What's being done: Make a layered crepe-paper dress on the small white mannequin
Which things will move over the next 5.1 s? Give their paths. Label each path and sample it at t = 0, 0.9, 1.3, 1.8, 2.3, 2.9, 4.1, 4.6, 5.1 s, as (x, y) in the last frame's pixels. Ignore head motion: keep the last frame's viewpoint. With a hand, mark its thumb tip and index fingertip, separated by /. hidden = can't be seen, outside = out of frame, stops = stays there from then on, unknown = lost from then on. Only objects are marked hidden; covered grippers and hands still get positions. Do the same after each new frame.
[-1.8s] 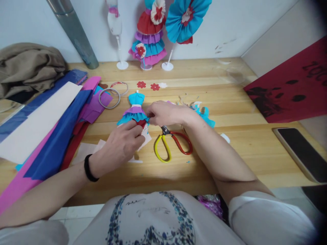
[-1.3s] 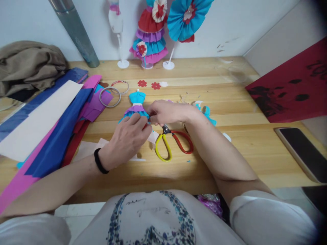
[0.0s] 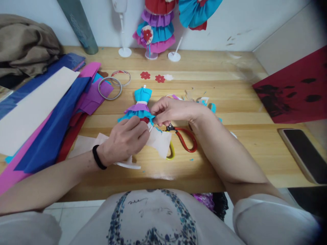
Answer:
small white mannequin with layered crepe-paper dress: (139, 113) (141, 113) (141, 112) (141, 109) (142, 110) (140, 113) (142, 111) (143, 113) (146, 117)
pleated pale pink crepe-paper strip: (159, 140) (159, 140) (160, 141) (160, 136) (144, 121) (153, 134) (145, 133) stops
left hand: (148, 131)/(142, 136) (147, 132)/(144, 135) (145, 129)/(144, 134) (145, 128)/(148, 130) (143, 118)/(138, 122) (148, 135)/(146, 140) (140, 127)/(150, 119) (140, 125)/(134, 131) (149, 115)/(142, 117)
right hand: (158, 123)/(163, 123) (159, 123)/(166, 122) (156, 124)/(159, 121) (158, 119)/(165, 120) (154, 116)/(159, 122) (157, 113)/(150, 113) (157, 112)/(153, 116) (155, 113)/(154, 117) (153, 110)/(154, 115)

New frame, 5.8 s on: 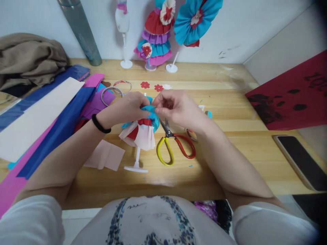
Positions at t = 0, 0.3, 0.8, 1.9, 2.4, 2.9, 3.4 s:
left hand: (149, 109)/(141, 117) (147, 109)/(139, 115) (144, 113)/(136, 111) (146, 113)/(143, 116) (146, 109)/(146, 115) (142, 116)/(143, 123) unknown
right hand: (157, 112)/(155, 112) (158, 126)/(153, 130) (154, 128)/(154, 133) (151, 120)/(150, 121) (148, 122)/(151, 123) stops

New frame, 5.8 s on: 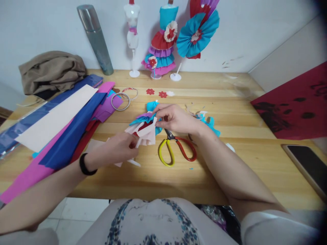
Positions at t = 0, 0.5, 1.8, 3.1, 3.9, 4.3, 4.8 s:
pleated pale pink crepe-paper strip: (147, 133) (143, 134) (149, 141) (148, 140) (150, 141) (145, 136) (146, 139)
left hand: (134, 149)/(129, 153) (125, 131)/(136, 128) (135, 125)/(139, 124) (143, 131)/(150, 128) (151, 128)/(152, 112) (144, 122)/(147, 114) (140, 119)/(144, 112)

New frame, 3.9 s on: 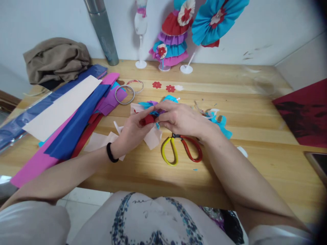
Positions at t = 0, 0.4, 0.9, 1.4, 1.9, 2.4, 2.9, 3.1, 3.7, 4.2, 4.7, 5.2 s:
small white mannequin with layered crepe-paper dress: (151, 113) (151, 111) (150, 110) (149, 110) (149, 111) (149, 111) (150, 112) (149, 112) (148, 110) (148, 108) (149, 107) (156, 107)
pleated pale pink crepe-paper strip: (153, 137) (148, 133) (149, 135) (148, 134) (148, 134) (147, 133) (144, 132) (143, 131) (145, 131) (146, 127) (150, 121) (145, 121)
left hand: (155, 124)/(156, 107) (147, 118)/(152, 109) (143, 114)/(148, 107) (148, 117)/(146, 102) (147, 117)/(149, 103) (145, 117)/(149, 105) (145, 115)/(149, 105) (146, 113)/(148, 105) (145, 114)/(148, 106) (145, 114)/(148, 106) (146, 115)/(147, 100) (147, 119)/(149, 99)
right hand: (161, 121)/(154, 125) (161, 121)/(153, 125) (160, 122)/(155, 127) (158, 122)/(152, 126) (158, 123)/(153, 125) (157, 124)/(152, 129) (156, 126)/(154, 128) (156, 126)/(152, 129) (151, 123)/(146, 121) (152, 121)/(150, 116) (154, 120)/(151, 115) (163, 119)/(158, 111)

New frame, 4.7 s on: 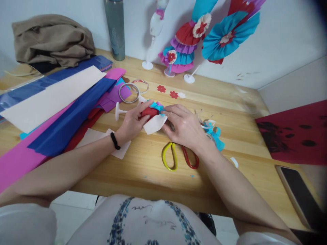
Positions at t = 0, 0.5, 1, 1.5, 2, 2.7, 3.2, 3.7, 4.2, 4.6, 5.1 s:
small white mannequin with layered crepe-paper dress: (156, 109) (163, 110) (165, 113) (164, 116) (165, 116) (164, 117) (165, 115) (164, 117) (165, 117) (165, 118) (166, 119)
pleated pale pink crepe-paper strip: (155, 124) (150, 123) (152, 132) (150, 134) (157, 137) (151, 139) (149, 136) (152, 138) (150, 136) (150, 141) (152, 143)
left hand: (151, 116)/(154, 102) (153, 121)/(158, 102) (152, 119)/(155, 103) (151, 119)/(155, 103) (151, 120)/(154, 103) (150, 119)/(154, 104) (150, 119)/(154, 104) (149, 119)/(154, 104) (151, 119)/(154, 105) (152, 120)/(155, 104) (155, 128)/(160, 105)
right hand: (160, 123)/(156, 118) (169, 124)/(164, 114) (170, 129)/(166, 123) (169, 133)/(161, 134) (170, 133)/(166, 135) (164, 136)/(162, 138) (167, 132)/(156, 122) (162, 134)/(156, 127) (162, 143)/(152, 131) (162, 139)/(153, 129) (163, 140)/(154, 135)

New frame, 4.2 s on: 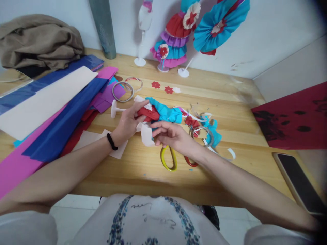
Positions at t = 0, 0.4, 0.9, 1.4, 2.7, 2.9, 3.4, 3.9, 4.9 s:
pleated pale pink crepe-paper strip: (147, 134) (147, 139) (150, 141) (150, 143) (149, 143) (150, 145) (151, 144) (156, 143) (162, 124)
left hand: (146, 117)/(149, 102) (148, 118)/(150, 101) (152, 126)/(154, 102) (150, 125)/(158, 109) (151, 126)/(157, 110) (150, 124)/(158, 109) (149, 125)/(159, 113) (148, 124)/(159, 114) (155, 125)/(159, 112)
right hand: (159, 140)/(149, 129) (159, 136)/(150, 127) (160, 137)/(151, 132) (160, 137)/(151, 132) (159, 140)/(151, 132) (161, 138)/(152, 134) (159, 140)/(152, 135) (162, 137)/(154, 133) (165, 132)/(168, 136)

